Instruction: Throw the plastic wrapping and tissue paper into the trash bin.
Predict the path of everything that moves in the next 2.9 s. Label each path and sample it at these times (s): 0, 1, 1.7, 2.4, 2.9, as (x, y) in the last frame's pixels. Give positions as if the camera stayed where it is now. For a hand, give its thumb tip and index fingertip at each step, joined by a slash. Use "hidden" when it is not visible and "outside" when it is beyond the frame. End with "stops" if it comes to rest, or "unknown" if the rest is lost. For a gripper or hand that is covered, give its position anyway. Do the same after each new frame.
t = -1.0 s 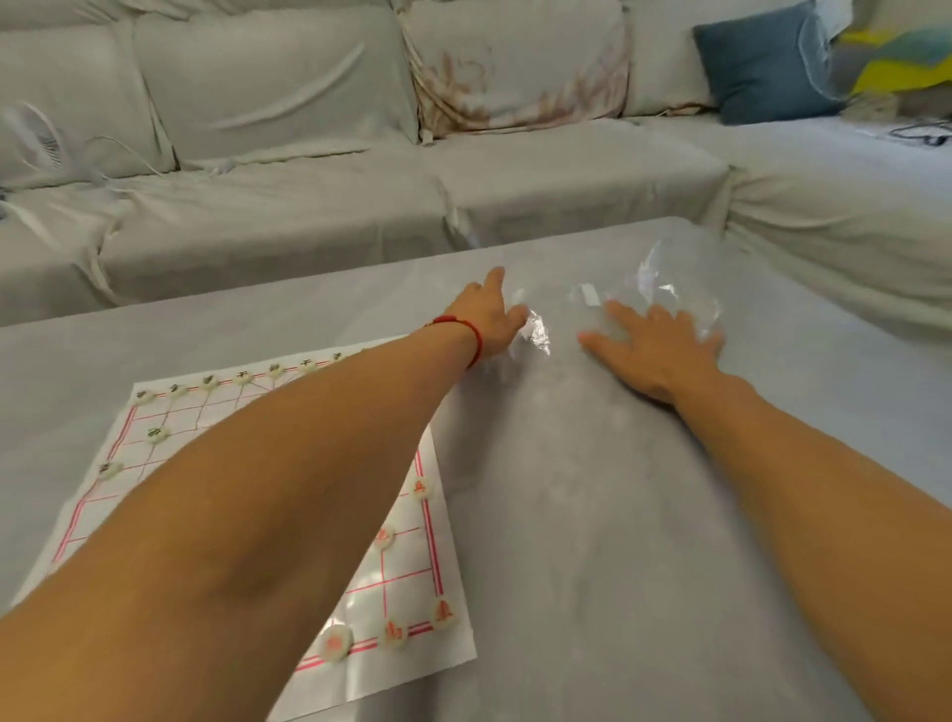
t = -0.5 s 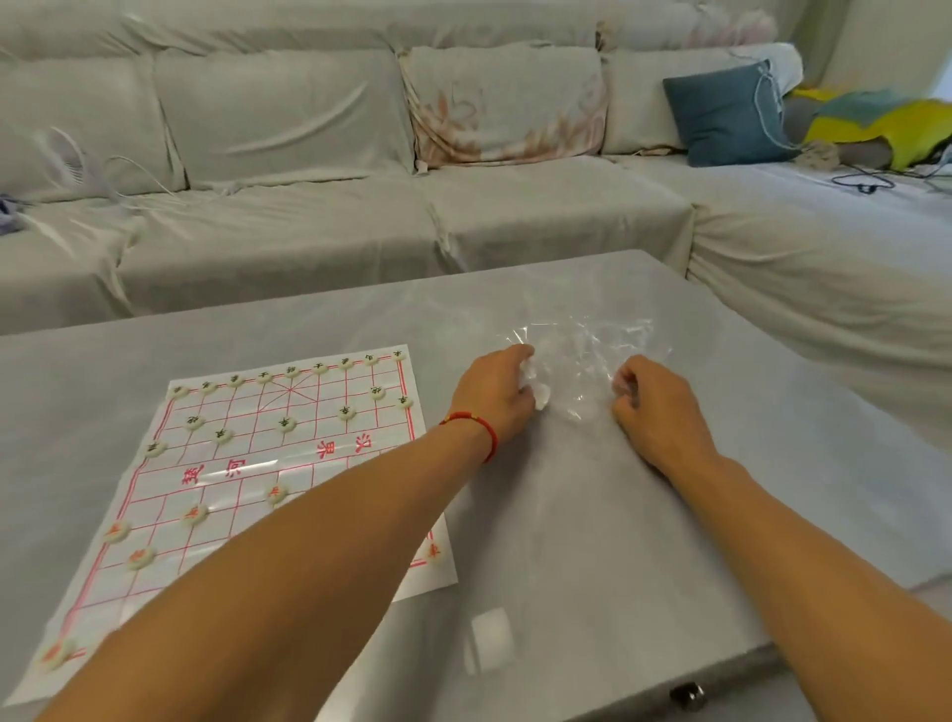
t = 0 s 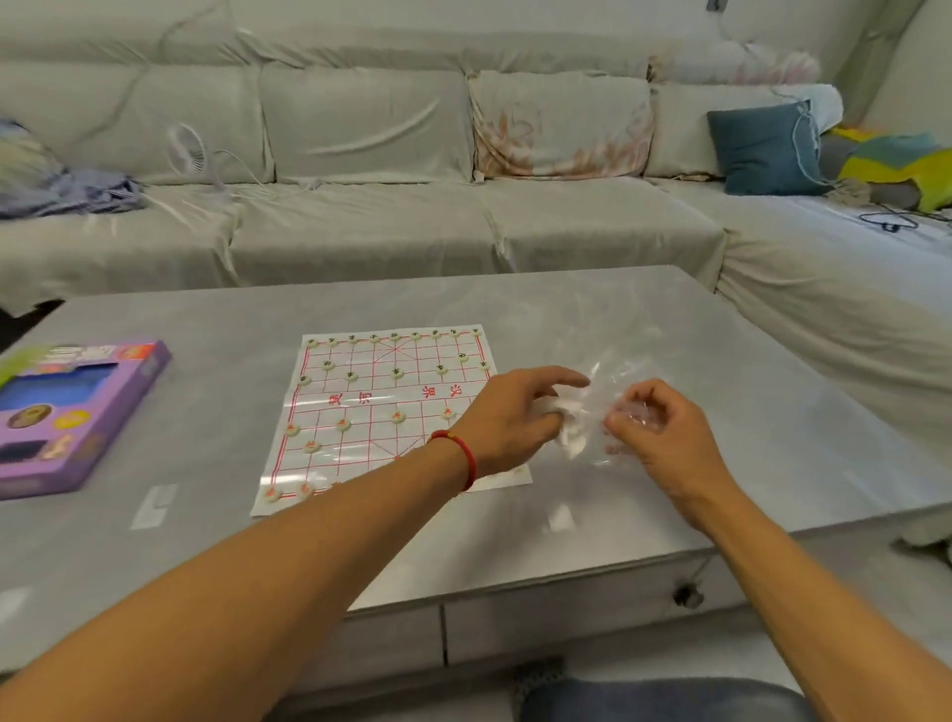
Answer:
clear plastic wrapping with white tissue: (595, 409) outside outside hidden hidden
left hand: (557, 414)/(584, 386) outside outside outside outside
right hand: (607, 415)/(619, 406) outside outside outside outside

